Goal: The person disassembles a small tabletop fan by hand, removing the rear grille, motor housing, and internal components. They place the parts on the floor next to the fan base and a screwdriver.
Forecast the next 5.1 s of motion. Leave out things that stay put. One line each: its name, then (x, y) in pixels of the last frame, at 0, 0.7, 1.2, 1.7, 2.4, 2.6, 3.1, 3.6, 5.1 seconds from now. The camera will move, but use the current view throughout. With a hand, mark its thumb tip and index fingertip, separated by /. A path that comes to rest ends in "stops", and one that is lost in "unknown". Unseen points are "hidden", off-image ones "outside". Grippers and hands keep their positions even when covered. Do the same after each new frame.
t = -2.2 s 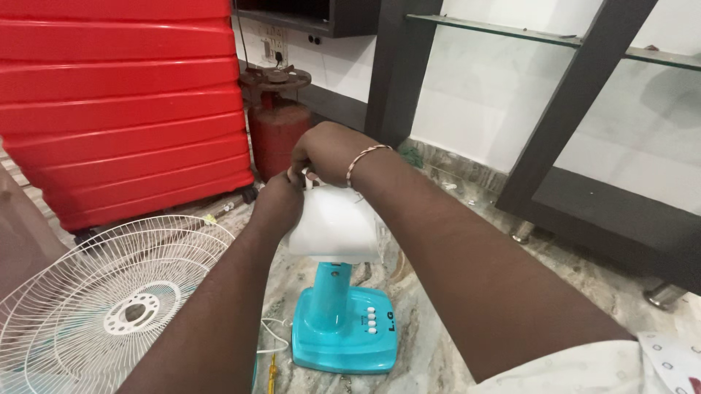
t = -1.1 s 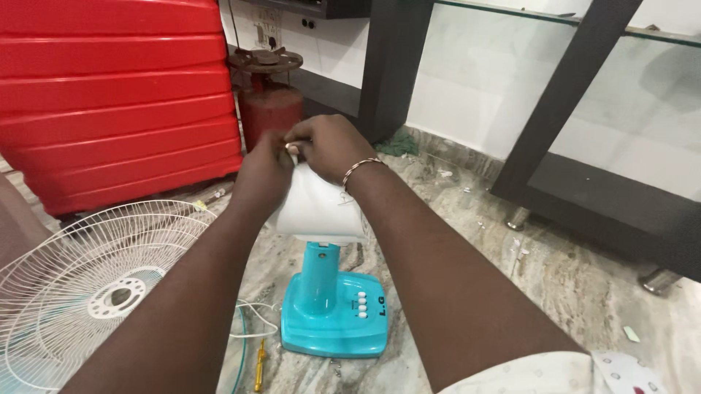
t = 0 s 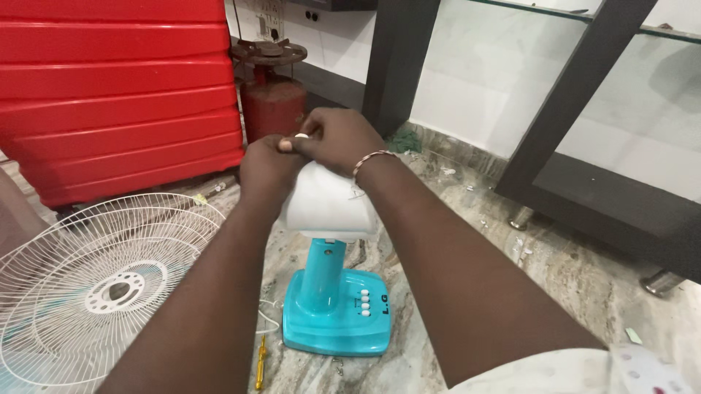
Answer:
right hand: (288, 149)/(311, 141) (311, 141)/(302, 135) (295, 139)/(310, 134) (296, 144)/(317, 139) (294, 132)/(296, 124) (293, 134)/(314, 140) (309, 141)/(285, 132) (303, 134)/(295, 129) (308, 141)/(292, 135)

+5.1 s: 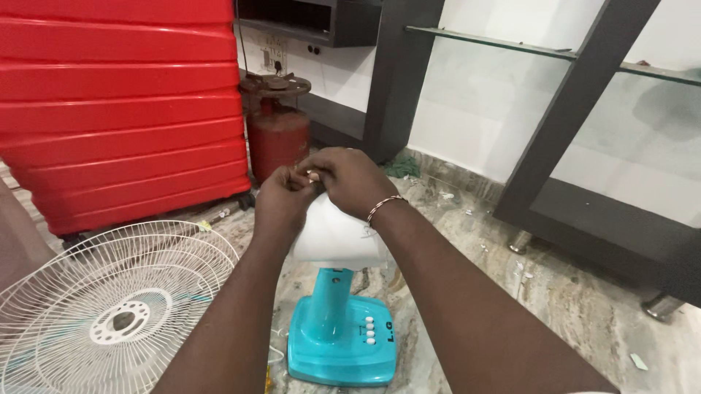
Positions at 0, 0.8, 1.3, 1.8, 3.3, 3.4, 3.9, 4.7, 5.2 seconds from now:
white fan motor housing: (333, 233) (332, 233) (334, 234) (339, 232) (334, 235) (331, 237) (335, 238) (346, 237) (347, 238)
small white oscillation knob: (312, 176) (310, 182) (313, 171) (313, 177) (309, 185) (306, 188) (309, 177) (316, 201) (319, 202)
left hand: (320, 185)/(307, 188) (313, 180)/(321, 181) (315, 180)/(310, 188) (320, 185)/(306, 193) (308, 188)/(311, 187) (308, 188)/(312, 188) (312, 195)/(308, 190) (337, 211)/(322, 199) (337, 214)/(320, 200)
right hand: (318, 176)/(303, 171) (305, 171)/(317, 173) (302, 176)/(315, 161) (311, 174)/(303, 171) (308, 168)/(317, 170) (304, 175)/(320, 177) (291, 184)/(322, 184) (300, 182)/(316, 176) (320, 197)/(320, 188)

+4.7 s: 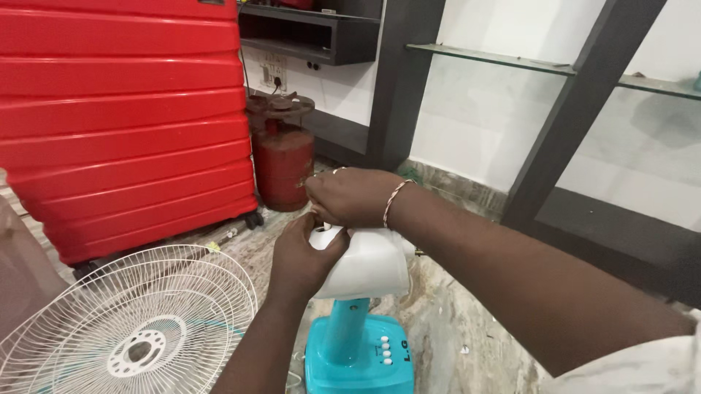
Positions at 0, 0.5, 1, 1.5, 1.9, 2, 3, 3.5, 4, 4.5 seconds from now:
white fan motor housing: (357, 260) (359, 261) (359, 267) (356, 265) (354, 260) (355, 258) (359, 258) (353, 258) (350, 262) (342, 261)
small white oscillation knob: (326, 225) (329, 225) (327, 221) (324, 222) (325, 209) (325, 209) (327, 218) (321, 223) (323, 221) (321, 213)
left hand: (348, 235)/(332, 223) (348, 238)/(329, 223) (349, 238)/(326, 222) (358, 252)/(327, 224) (359, 262)/(331, 215) (360, 261)/(331, 212) (370, 271)/(332, 229) (362, 261)/(338, 219) (361, 262)/(332, 226) (312, 209)/(321, 213)
right hand: (310, 207)/(325, 200) (330, 220)/(328, 211) (328, 226)/(320, 222) (330, 223)/(328, 217) (327, 211)/(330, 206) (330, 211)/(330, 206) (327, 218)/(325, 216) (329, 221)/(313, 221) (329, 216)/(326, 202) (328, 190)/(334, 192)

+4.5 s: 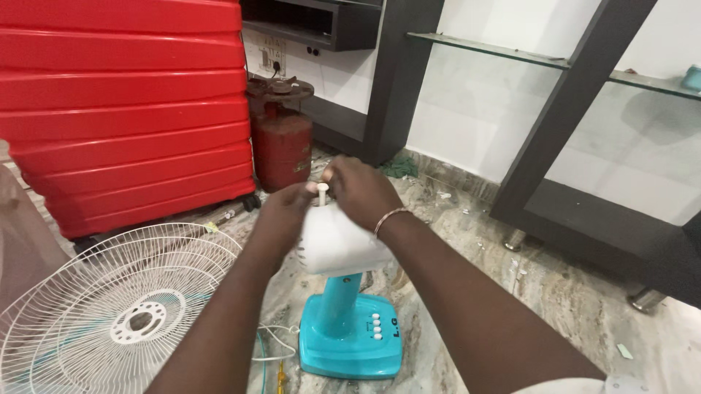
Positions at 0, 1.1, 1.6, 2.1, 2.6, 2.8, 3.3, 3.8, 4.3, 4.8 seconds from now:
white fan motor housing: (341, 239) (350, 243) (350, 249) (348, 262) (358, 259) (359, 259) stops
small white oscillation knob: (322, 193) (321, 192) (330, 216) (332, 219) (332, 227) (332, 228) (331, 232) (333, 219) (331, 220) (332, 227)
left hand: (313, 188)/(321, 193) (333, 187)/(313, 189) (365, 260)/(327, 213) (369, 272)/(326, 222) stops
right hand: (329, 170)/(334, 173) (338, 192)/(325, 181) (333, 194)/(323, 185) (320, 227)/(340, 218) (336, 227)/(327, 225) (341, 229)/(331, 236) (319, 226)/(334, 215) (331, 225)/(332, 218) (327, 222)/(332, 215) (319, 207)/(353, 196)

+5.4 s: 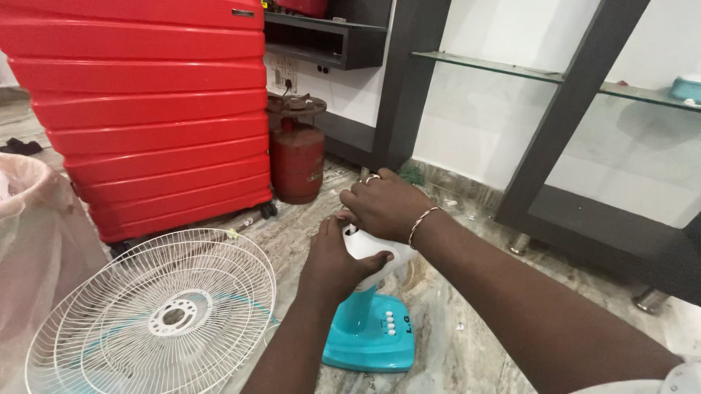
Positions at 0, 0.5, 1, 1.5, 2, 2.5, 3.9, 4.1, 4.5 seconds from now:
small white oscillation knob: (353, 228) (349, 228) (352, 227) (352, 226) (351, 215) (351, 213) (349, 217) (348, 222) (346, 225)
right hand: (341, 214)/(355, 207) (337, 212)/(354, 195) (338, 203)/(376, 221) (340, 215)/(362, 211) (352, 216)/(352, 210) (336, 226)/(342, 204) (341, 211)/(347, 206) (341, 205)/(356, 205) (329, 200)/(362, 206)

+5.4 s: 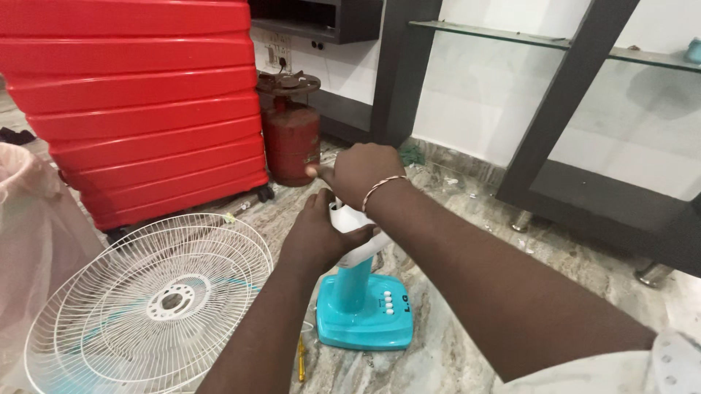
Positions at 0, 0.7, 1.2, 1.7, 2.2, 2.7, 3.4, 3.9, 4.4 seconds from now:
small white oscillation knob: (338, 204) (336, 201) (336, 192) (335, 200) (336, 197) (337, 195) (337, 193) (338, 200) (339, 189)
left hand: (375, 234)/(338, 195) (372, 233)/(335, 194) (373, 233)/(333, 197) (374, 234)/(334, 195) (374, 233)/(333, 191) (372, 227)/(341, 199) (350, 206)/(334, 197) (349, 205)/(337, 200) (340, 199)/(334, 199)
right hand: (317, 173)/(354, 188) (331, 181)/(354, 186) (338, 186)/(336, 182) (318, 172)/(363, 189) (329, 180)/(347, 181) (323, 173)/(354, 180) (336, 188)/(338, 184) (327, 170)/(355, 183) (334, 183)/(335, 178)

